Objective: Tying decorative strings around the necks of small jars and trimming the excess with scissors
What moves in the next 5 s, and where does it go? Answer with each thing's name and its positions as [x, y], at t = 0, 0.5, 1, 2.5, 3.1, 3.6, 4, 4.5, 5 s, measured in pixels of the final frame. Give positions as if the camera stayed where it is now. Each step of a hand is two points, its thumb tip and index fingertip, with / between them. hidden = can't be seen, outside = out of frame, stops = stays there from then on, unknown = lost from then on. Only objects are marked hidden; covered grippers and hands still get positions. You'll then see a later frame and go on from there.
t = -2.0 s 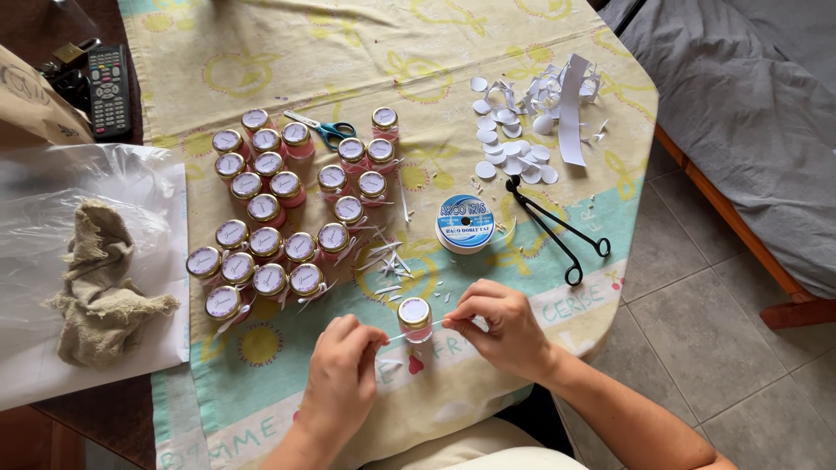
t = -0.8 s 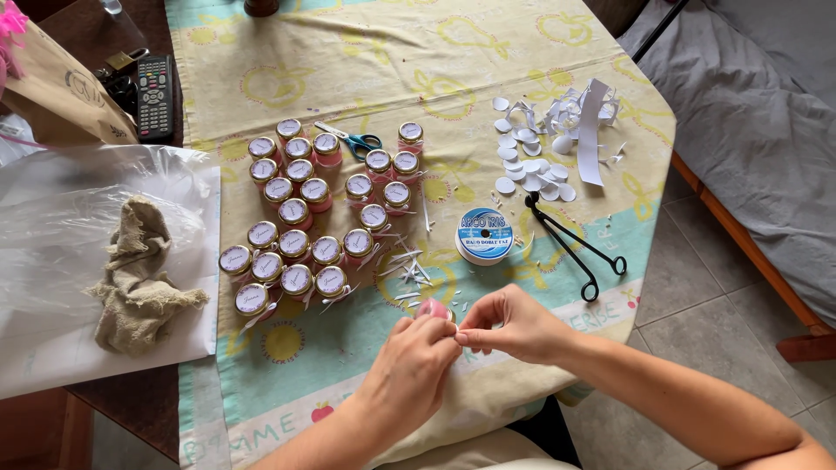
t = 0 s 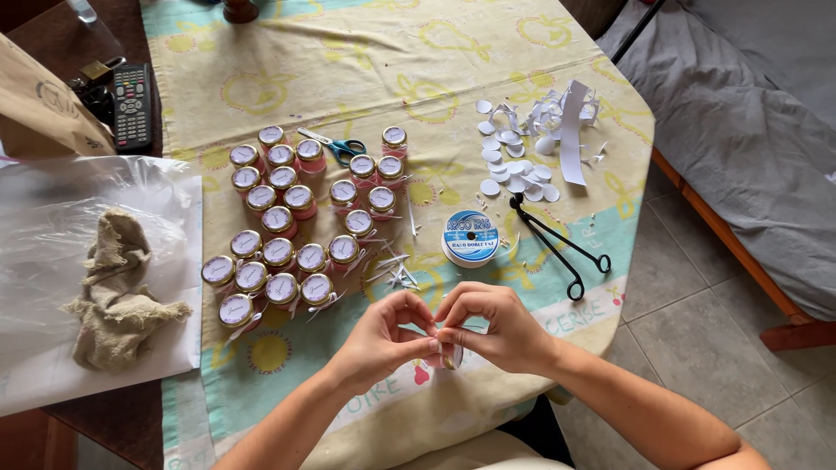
small pink jar with gold lid: [445, 352] [431, 352] [418, 343] [418, 331] [412, 340] [417, 338] [419, 337] [424, 335] [427, 334]
thin white ribbon piece: [436, 333] [434, 333] [433, 333] [436, 309] [425, 330] [425, 334] [423, 332] [420, 321] [414, 324]
left hand: [440, 343]/[427, 322] [417, 332]/[421, 331] [403, 326]/[403, 329] [394, 326]/[414, 330] [401, 336]/[420, 327] [371, 317]/[410, 308] [410, 336]/[409, 330] [410, 322]/[414, 320] [401, 327]/[399, 329]
right hand: [437, 333]/[449, 334] [446, 329]/[456, 329] [452, 338]/[462, 339] [453, 322]/[438, 309] [421, 339]/[427, 331] [443, 337]/[448, 340] [439, 335]/[439, 337] [422, 321]/[419, 320] [421, 317]/[425, 322]

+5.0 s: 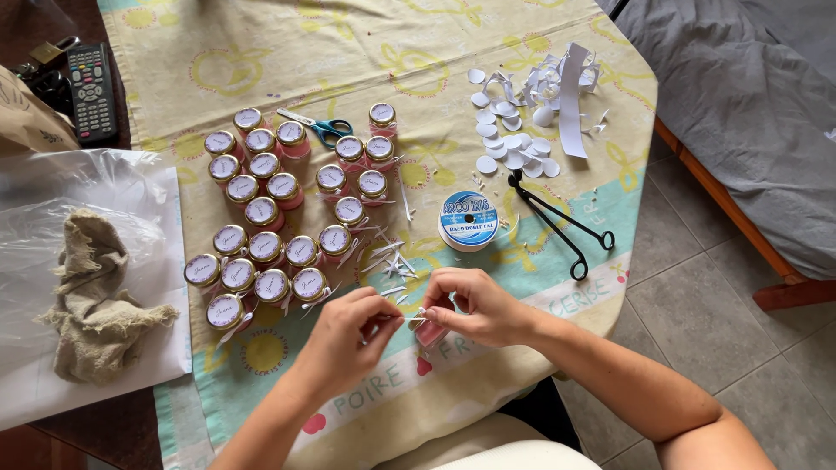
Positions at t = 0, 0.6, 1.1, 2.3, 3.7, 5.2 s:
small pink jar with gold lid: [431, 329] [426, 329] [430, 332] [430, 331] [426, 317] [386, 272]
thin white ribbon piece: [417, 319] [415, 322] [424, 341] [426, 322] [426, 313] [400, 265]
left hand: [402, 322]/[401, 324] [418, 328]/[413, 330] [421, 337]/[415, 325] [418, 315]/[415, 321] [406, 321]/[395, 293] [393, 288]/[376, 269]
right hand: [423, 312]/[428, 316] [416, 320]/[421, 322] [417, 319]/[423, 324] [421, 323]/[426, 319] [431, 333]/[416, 301] [403, 280]/[421, 270]

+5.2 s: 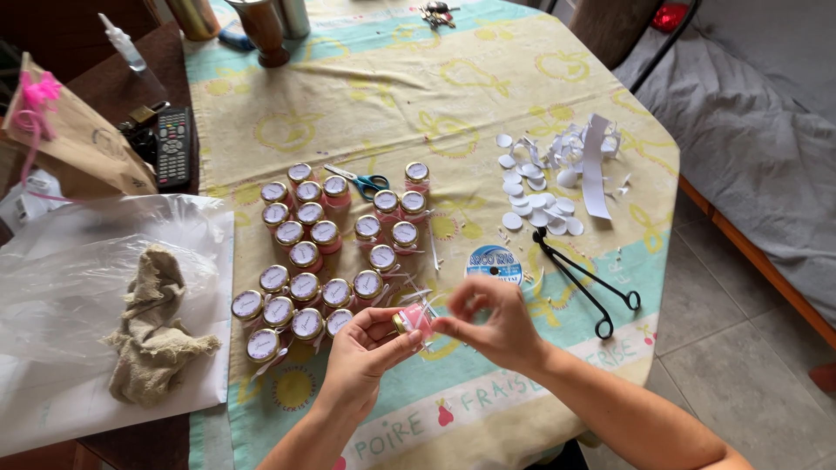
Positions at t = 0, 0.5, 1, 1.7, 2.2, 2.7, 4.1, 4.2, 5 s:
small pink jar with gold lid: [413, 321] [412, 320] [409, 317] [420, 332] [415, 337] [412, 339] [442, 353] stops
black wick trimmer scissors: [584, 279] [584, 279] [584, 279] [511, 353] [504, 364] [501, 369] [563, 287] stops
thin white ribbon piece: [426, 315] [423, 320] [422, 307] [429, 323] [423, 334] [419, 336] [446, 374] stops
left hand: [418, 337]/[403, 318] [416, 333]/[401, 317] [414, 330]/[397, 316] [427, 346]/[411, 328] [430, 352]/[414, 330] [432, 353]/[416, 331] [432, 399]/[418, 387] [440, 400]/[425, 394] [441, 379]/[437, 381]
right hand: [429, 330]/[446, 321] [421, 347]/[429, 354] [609, 324]/[618, 284] [568, 408]/[547, 356] [563, 416]/[549, 373] [561, 423]/[553, 385] [500, 366]/[494, 352] [484, 365]/[475, 342] [461, 369]/[466, 362]

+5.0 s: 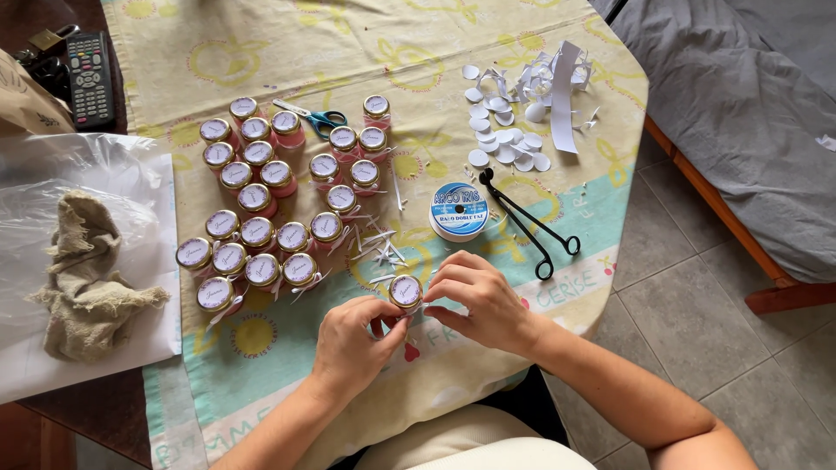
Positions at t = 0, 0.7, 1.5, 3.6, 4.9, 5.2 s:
small pink jar with gold lid: [406, 294] [406, 294] [319, 124] [302, 147] stops
small pink jar with gold lid: [287, 128] [287, 128] [287, 128] [422, 321] stops
left hand: [404, 319]/[400, 321] [406, 319]/[395, 313] [355, 308]/[358, 311] [367, 363]/[372, 362] [425, 193]/[425, 149] [406, 183]/[405, 148]
right hand: [423, 307]/[427, 300] [425, 310]/[432, 288] [303, 144]/[308, 122] [411, 342]/[411, 313] [518, 121]/[520, 117] [603, 237]/[613, 246]

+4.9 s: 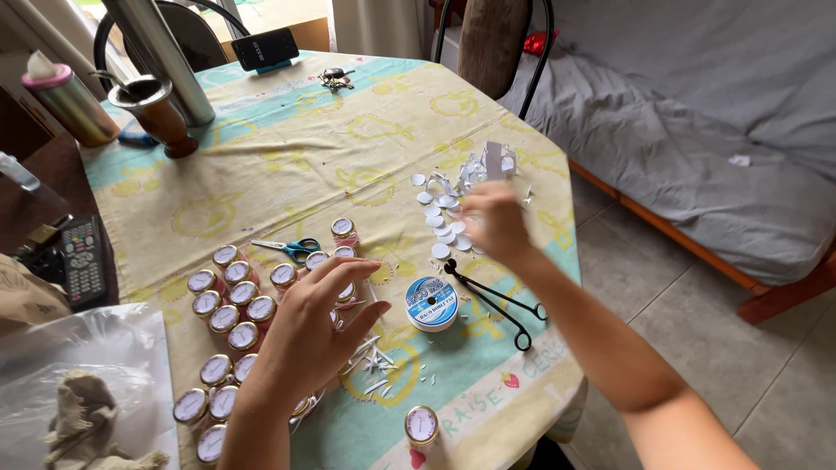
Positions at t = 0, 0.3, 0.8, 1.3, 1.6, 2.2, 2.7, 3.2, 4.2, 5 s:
black wick trimmer scissors: [494, 300] [494, 300] [494, 300] [494, 300] [494, 300] [516, 291] [466, 333] [502, 291] [496, 295] [496, 295]
thin white ribbon piece: hidden hidden [367, 418] [380, 413] [382, 424] [402, 392] [404, 393] [402, 399] [404, 456] [415, 445]
left hand: [387, 305]/[380, 270] [371, 300]/[365, 270] [336, 293]/[349, 274] [408, 318]/[402, 323] [396, 326]/[402, 317] [407, 319]/[410, 295] [412, 329]/[415, 297] [408, 330]/[408, 279] outside/[386, 423] [413, 446]/[412, 408]
right hand: [460, 217]/[461, 213] [536, 312]/[545, 317] outside/[358, 461] [426, 321]/[432, 313] [509, 308]/[510, 287] [539, 316]/[539, 315] [505, 338]/[501, 357] [534, 320]/[532, 309] [424, 451]/[415, 456] [426, 433]/[425, 429]

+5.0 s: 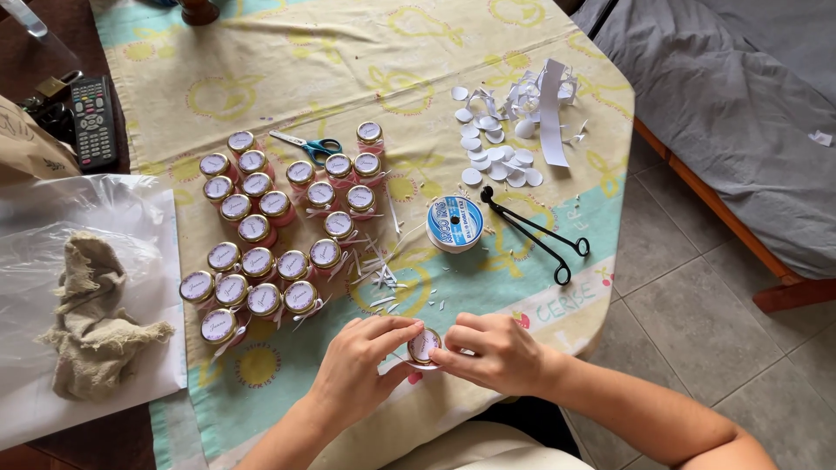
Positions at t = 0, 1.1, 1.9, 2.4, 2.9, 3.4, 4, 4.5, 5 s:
thin white ribbon piece: [421, 364] [415, 361] [403, 361] [396, 362] [393, 360] [394, 361] [415, 325] [429, 355] [432, 353]
left hand: [416, 364]/[422, 329] [429, 365]/[406, 333] [425, 363]/[402, 308] [420, 365]/[402, 309] [407, 361]/[401, 307] [437, 363]/[405, 325] [417, 359]/[409, 325] [423, 360]/[397, 309] [419, 355]/[398, 309]
right hand: [435, 355]/[434, 351] [432, 354]/[422, 339] [414, 365]/[408, 346] [428, 368]/[420, 332] [418, 384]/[404, 350] [432, 383]/[428, 342] [422, 326]/[427, 334] [401, 330]/[424, 329] [407, 353]/[428, 331]

